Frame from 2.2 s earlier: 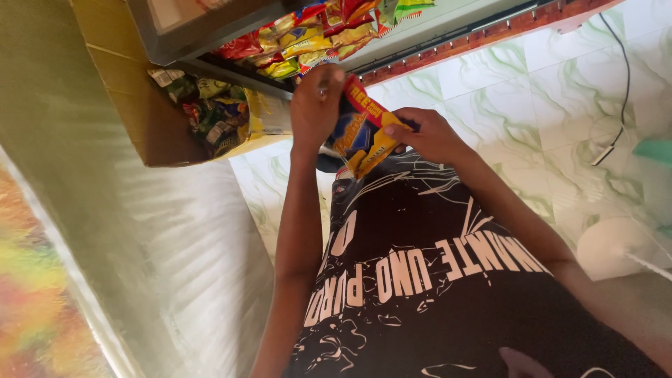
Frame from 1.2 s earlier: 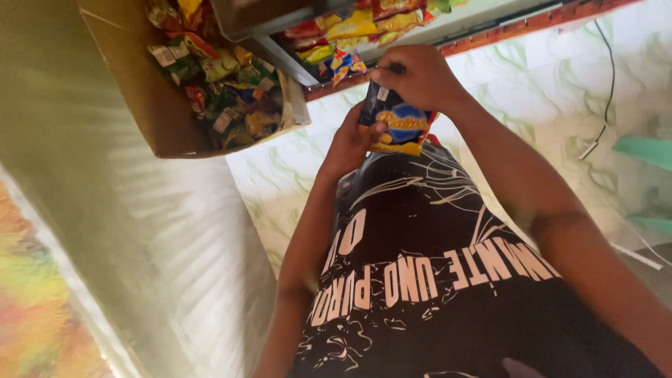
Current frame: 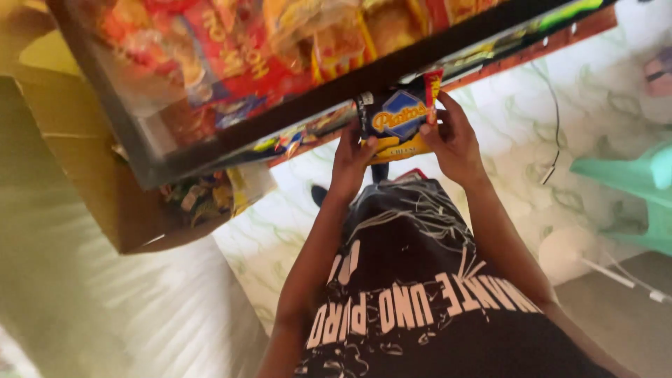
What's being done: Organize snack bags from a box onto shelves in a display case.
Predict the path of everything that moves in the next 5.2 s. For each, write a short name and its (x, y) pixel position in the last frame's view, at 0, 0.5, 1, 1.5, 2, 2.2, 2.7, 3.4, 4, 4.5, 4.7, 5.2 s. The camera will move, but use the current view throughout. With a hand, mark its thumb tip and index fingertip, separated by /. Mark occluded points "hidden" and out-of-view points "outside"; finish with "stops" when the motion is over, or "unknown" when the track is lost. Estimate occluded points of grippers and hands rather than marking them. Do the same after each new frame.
dark blue and yellow Piattos cheese bag: (399, 118) (399, 78) (387, 55) (377, 41) (389, 48) (389, 48) (389, 48) hidden hidden hidden hidden hidden
green Piattos sour cream bag: hidden hidden hidden hidden hidden hidden hidden hidden hidden (236, 178) (234, 190) (277, 211)
left hand: (373, 134)/(366, 113) (380, 125)/(371, 114) (380, 116)/(352, 96) (375, 88)/(357, 61) (374, 108)/(358, 94) (365, 134)/(346, 122) (266, 206)/(250, 195) (212, 166)/(212, 159) (228, 176)/(228, 170) (240, 195)/(221, 174) (228, 209)/(222, 190) (248, 216)/(256, 196)
right hand: (423, 123)/(436, 90) (421, 106)/(437, 77) (402, 105)/(402, 74) (388, 81)/(394, 43) (402, 102)/(412, 64) (412, 120)/(433, 89) (305, 202)/(298, 197) (242, 168)/(238, 161) (261, 173)/(261, 173) (247, 173)/(246, 164) (262, 188)/(264, 175) (311, 195)/(314, 192)

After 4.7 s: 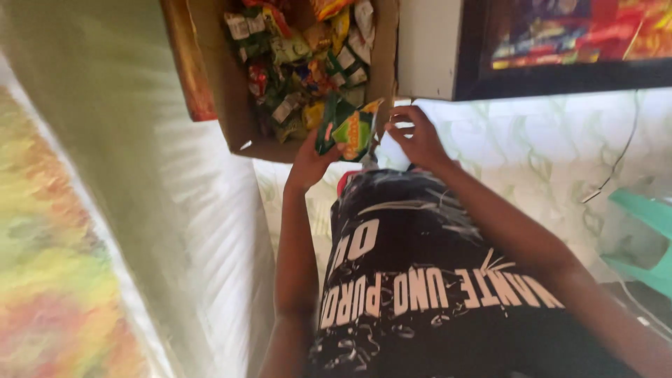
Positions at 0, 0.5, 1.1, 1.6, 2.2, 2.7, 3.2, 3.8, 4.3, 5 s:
green Piattos sour cream bag: (349, 128) (406, 156) (446, 138) (442, 140) (422, 131) (434, 155) (426, 123) (440, 131) (448, 151) (447, 147)
left hand: (342, 147)/(332, 126) (380, 155)/(381, 137) (427, 115)/(426, 118) (430, 108)/(427, 111) (389, 108)/(390, 99) (413, 122)/(415, 117) (414, 162)/(418, 167) (435, 166)/(419, 130) (429, 178)/(426, 165) (409, 159)/(407, 153)
right hand: (386, 130)/(389, 117) (450, 146)/(448, 145) (479, 154)/(474, 143) (476, 164)/(461, 158) (456, 166)/(444, 163) (467, 127)/(461, 124) (472, 110)/(467, 110) (466, 123)/(461, 122) (484, 131)/(481, 121) (463, 111)/(460, 113)

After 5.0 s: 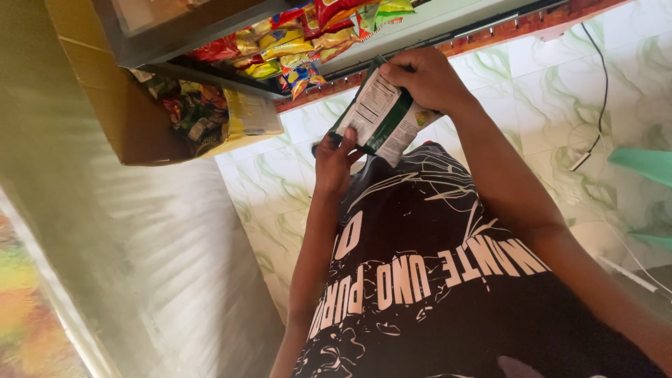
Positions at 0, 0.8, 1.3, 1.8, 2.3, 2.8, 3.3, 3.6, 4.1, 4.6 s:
green Piattos sour cream bag: (383, 113) (376, 97) (398, 85) (380, 114) (390, 111) (375, 90) (382, 106) (394, 105) (407, 93) (439, 57)
left hand: (351, 130)/(353, 126) (356, 129)/(369, 124) (391, 149)/(353, 104) (373, 138)/(368, 121) (376, 147)/(379, 141) (372, 128)/(374, 122) (340, 78)/(350, 82) (348, 75)/(364, 69) (395, 83)/(384, 71) (423, 42)/(394, 21)
right hand: (384, 73)/(387, 77) (409, 72)/(410, 85) (412, 81)/(404, 87) (414, 74)/(420, 58) (419, 66)/(415, 69) (409, 95)/(396, 101) (400, 131)/(398, 121) (417, 135)/(411, 114) (438, 115)/(438, 64) (476, 19)/(466, 10)

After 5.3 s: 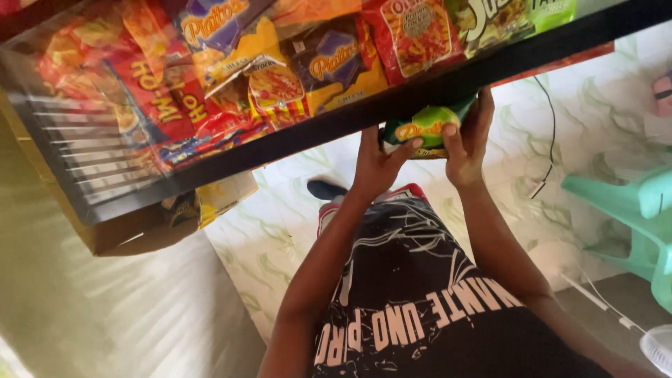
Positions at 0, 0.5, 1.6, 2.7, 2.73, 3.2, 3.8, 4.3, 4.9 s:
green Piattos sour cream bag: (425, 126) (436, 69) (418, 2) (412, 13) (412, 13) (412, 13) hidden hidden hidden
green Mang Juan chicharron bag: (167, 210) (167, 210) (167, 210) (167, 210) (167, 210) (167, 210) (167, 210) (167, 210) (184, 194)
left hand: (418, 142)/(397, 107) (399, 121)/(389, 103) (427, 74)/(387, 35) (413, 117)/(387, 80) (412, 123)/(388, 87) (388, 192)/(381, 169) (301, 234)/(294, 217) (233, 219)/(223, 211) (197, 198)/(191, 196)
right hand: (452, 119)/(483, 79) (453, 85)/(486, 58) (424, 27)/outside (416, 123)/(454, 75) (416, 127)/(454, 78) (394, 171)/(394, 149) (308, 244)/(300, 237) (224, 230)/(223, 219) (234, 209)/(238, 200)

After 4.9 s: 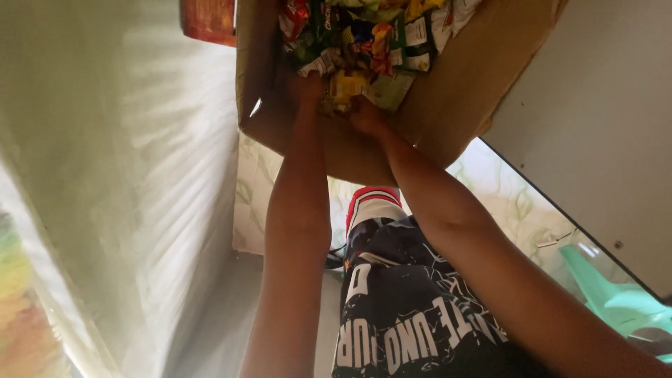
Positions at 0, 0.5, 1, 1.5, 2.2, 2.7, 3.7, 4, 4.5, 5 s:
green Mang Juan chicharron bag: (318, 61) (329, 87) (427, 226) (487, 317) (533, 336) outside (525, 367) (512, 357) (525, 358) outside
left hand: (320, 71)/(305, 59) (342, 91)/(333, 91) (349, 181)/(347, 158) (414, 261)/(414, 261) (452, 288)/(444, 271) (517, 365)/(518, 312) (531, 294)/(518, 277) (516, 271)/(505, 260) (513, 254)/(506, 255) (509, 296)/(551, 305)
right hand: (346, 111)/(349, 99) (349, 128)/(359, 86) (424, 236)/(424, 213) (501, 317)/(499, 272) (564, 303)/(569, 298) (552, 345)/(557, 343) (533, 341)/(529, 314) (540, 328)/(536, 310) (544, 346)/(554, 329) (566, 339)/(562, 320)

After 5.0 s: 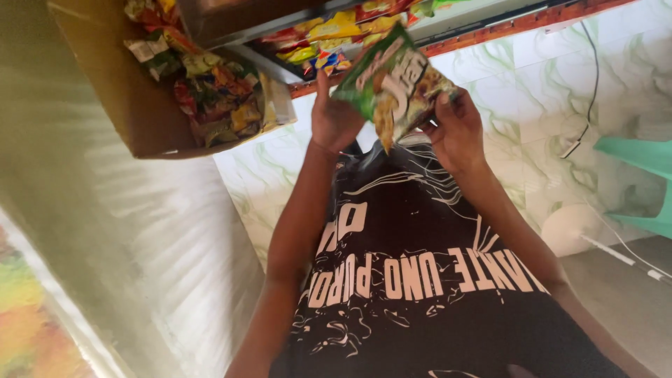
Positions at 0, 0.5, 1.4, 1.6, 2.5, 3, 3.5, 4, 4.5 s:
green Mang Juan chicharron bag: (394, 86) (386, 95) (404, 108) (392, 107) (407, 115) (412, 127) (436, 98) (404, 59) (379, 7)
left hand: (325, 71)/(371, 63) (340, 76)/(360, 67) (369, 87)/(360, 73) (396, 116)/(375, 78) (350, 112)/(362, 114) (378, 111)/(391, 107) (433, 150)/(420, 82) (389, 74)/(378, 53) (389, 66)/(342, 21)
right hand: (445, 98)/(441, 91) (407, 118)/(397, 120) (419, 112)/(424, 95) (412, 119)/(424, 90) (449, 88)/(455, 98) (454, 110)/(452, 125) (465, 88)/(450, 96) (457, 57)/(478, 22) (408, 20)/outside

